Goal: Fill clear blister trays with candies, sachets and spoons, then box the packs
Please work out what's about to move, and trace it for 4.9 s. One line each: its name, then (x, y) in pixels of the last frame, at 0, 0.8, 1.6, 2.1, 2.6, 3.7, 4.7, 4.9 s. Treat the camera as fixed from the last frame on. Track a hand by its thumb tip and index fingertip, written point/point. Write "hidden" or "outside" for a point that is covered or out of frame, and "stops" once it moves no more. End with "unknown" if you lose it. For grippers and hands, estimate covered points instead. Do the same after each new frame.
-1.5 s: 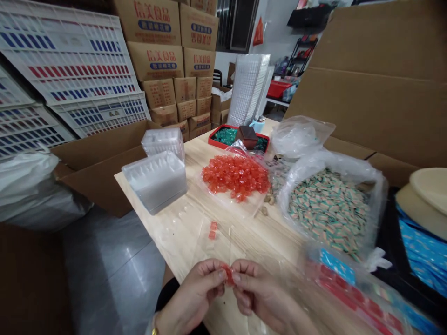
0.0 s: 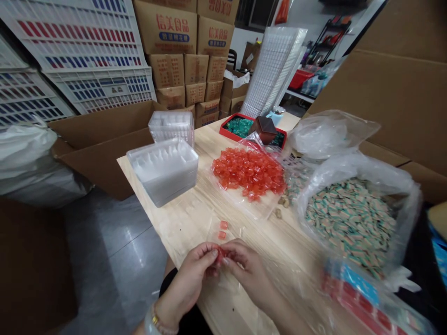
red wrapped candy: (219, 255) (219, 246) stops
red wrapped candy: hidden hidden (253, 196) (257, 199) (263, 198) (263, 191) (264, 203) (245, 205)
left hand: (220, 250)/(220, 250) (211, 257)/(222, 248) (243, 204)/(248, 207) (254, 201)/(260, 199) (264, 196)/(262, 197) (269, 194)/(266, 192) (263, 201)/(265, 203) (253, 191)/(247, 195)
right hand: (223, 257)/(218, 253) (226, 252)/(217, 245) (258, 203)/(253, 198) (264, 204)/(256, 196) (262, 202)/(261, 204) (295, 187)/(295, 194) (275, 196)/(270, 200) (270, 200)/(263, 202)

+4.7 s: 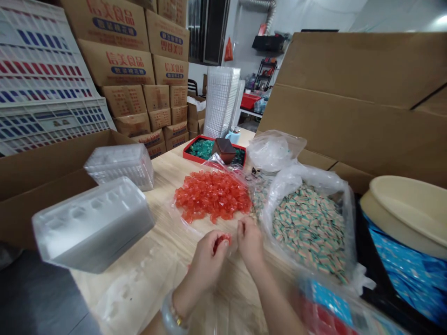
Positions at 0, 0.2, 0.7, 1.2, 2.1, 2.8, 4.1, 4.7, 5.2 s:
red wrapped candy: (225, 239) (205, 248) (203, 242) (204, 226) (210, 258) outside (209, 283) (228, 249) (228, 255)
left hand: (224, 238)/(227, 239) (212, 229)/(207, 234) (210, 221)/(206, 229) (206, 208)/(201, 220) (216, 241)/(214, 252) outside (206, 256)/(207, 259) (230, 247)/(229, 249) (228, 263)/(226, 261)
right hand: (239, 225)/(235, 229) (237, 228)/(231, 231) (232, 214)/(228, 216) (227, 142)/(229, 143) (211, 250)/(215, 250) outside (209, 286)/(213, 291) (232, 252)/(230, 252) (233, 265)/(229, 264)

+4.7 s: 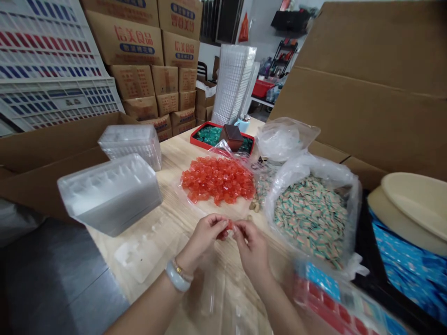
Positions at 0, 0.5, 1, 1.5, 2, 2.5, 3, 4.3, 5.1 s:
red wrapped candy: (230, 226) (230, 230) (225, 240) (213, 257) (179, 280) (189, 282) stops
red wrapped candy: hidden hidden hidden hidden (171, 304) (178, 302) (186, 304) (185, 298) (185, 298)
red wrapped candy: hidden hidden hidden hidden hidden hidden hidden (223, 225) (228, 262)
left hand: (231, 223)/(230, 225) (229, 236)/(227, 235) (218, 242)/(221, 246) (214, 258)/(217, 261) (169, 286)/(176, 290) (165, 318)/(182, 312) (174, 314)/(185, 317) (221, 223)/(224, 219) (223, 249)/(225, 256)
right hand: (233, 228)/(231, 228) (234, 237)/(230, 237) (227, 245)/(225, 250) (219, 266)/(213, 265) (181, 298)/(171, 295) (183, 312)/(172, 316) (190, 317)/(180, 316) (224, 225)/(224, 229) (230, 252)/(231, 259)

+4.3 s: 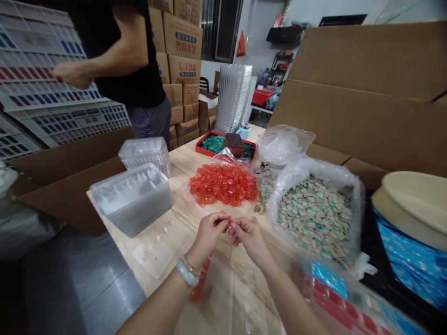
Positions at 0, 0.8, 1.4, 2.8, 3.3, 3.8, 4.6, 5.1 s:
red wrapped candy: (229, 222) (234, 245) (227, 265) (175, 223) hidden hidden (187, 226) (187, 226)
red wrapped candy: hidden (222, 214) (222, 214) (222, 214) hidden hidden (209, 237) (204, 250)
left hand: (228, 222)/(230, 219) (230, 243)/(232, 250) (222, 268)/(223, 266) (162, 240)/(168, 234) (175, 230)/(179, 226) (193, 226)/(198, 220) (205, 236)/(208, 233) (191, 253)/(199, 253)
right hand: (231, 224)/(231, 228) (237, 245)/(238, 252) (232, 262)/(237, 267) (177, 223)/(173, 225) (206, 210)/(205, 207) unknown

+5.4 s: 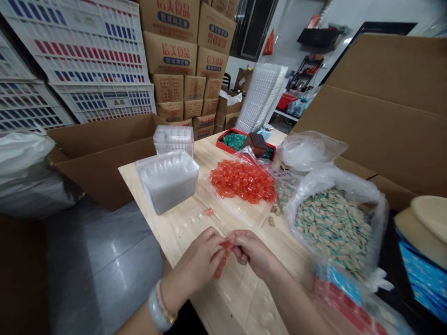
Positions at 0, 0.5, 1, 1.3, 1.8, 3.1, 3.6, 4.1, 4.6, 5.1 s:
red wrapped candy: (228, 244) (209, 230) (199, 217) (204, 215) (209, 216) (199, 220) stops
red wrapped candy: hidden hidden hidden hidden hidden (198, 245) (194, 236) (191, 228) (200, 223) hidden
left hand: (223, 249)/(232, 249) (205, 223)/(208, 231) (193, 222)/(197, 220) (194, 224)/(197, 219) (206, 217)/(209, 217) (200, 243)/(200, 249) (196, 230)/(196, 241) (188, 236)/(192, 233) (192, 234)/(194, 230) (192, 234)/(195, 231)
right hand: (232, 242)/(233, 247) (212, 231)/(205, 228) (202, 216)/(200, 219) (205, 217)/(198, 208) (215, 214)/(213, 216) (198, 241)/(203, 245) (197, 241)/(192, 235) (195, 227)/(195, 229) (203, 224)/(198, 220) (201, 226)/(198, 227)

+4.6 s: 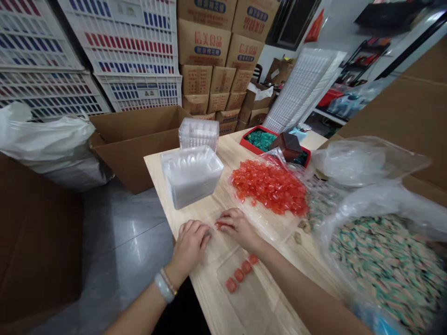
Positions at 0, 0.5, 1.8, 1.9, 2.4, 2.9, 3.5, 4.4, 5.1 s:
red wrapped candy: hidden hidden (267, 218) (266, 219) (259, 219) (216, 231) (206, 229) hidden (220, 232)
left hand: (208, 236)/(211, 232) (208, 236)/(212, 233) (272, 217)/(273, 217) (270, 217)/(272, 217) (263, 219)/(262, 219) (196, 238)/(200, 232) (200, 240)/(202, 238) (201, 243)/(204, 234) (222, 237)/(223, 234)
right hand: (220, 227)/(215, 222) (219, 229)/(215, 229) (272, 215)/(272, 216) (271, 216)/(270, 217) (261, 223)/(258, 215) (220, 232)/(217, 231) (211, 229)/(210, 230) (219, 230)/(214, 217) (249, 204)/(243, 200)

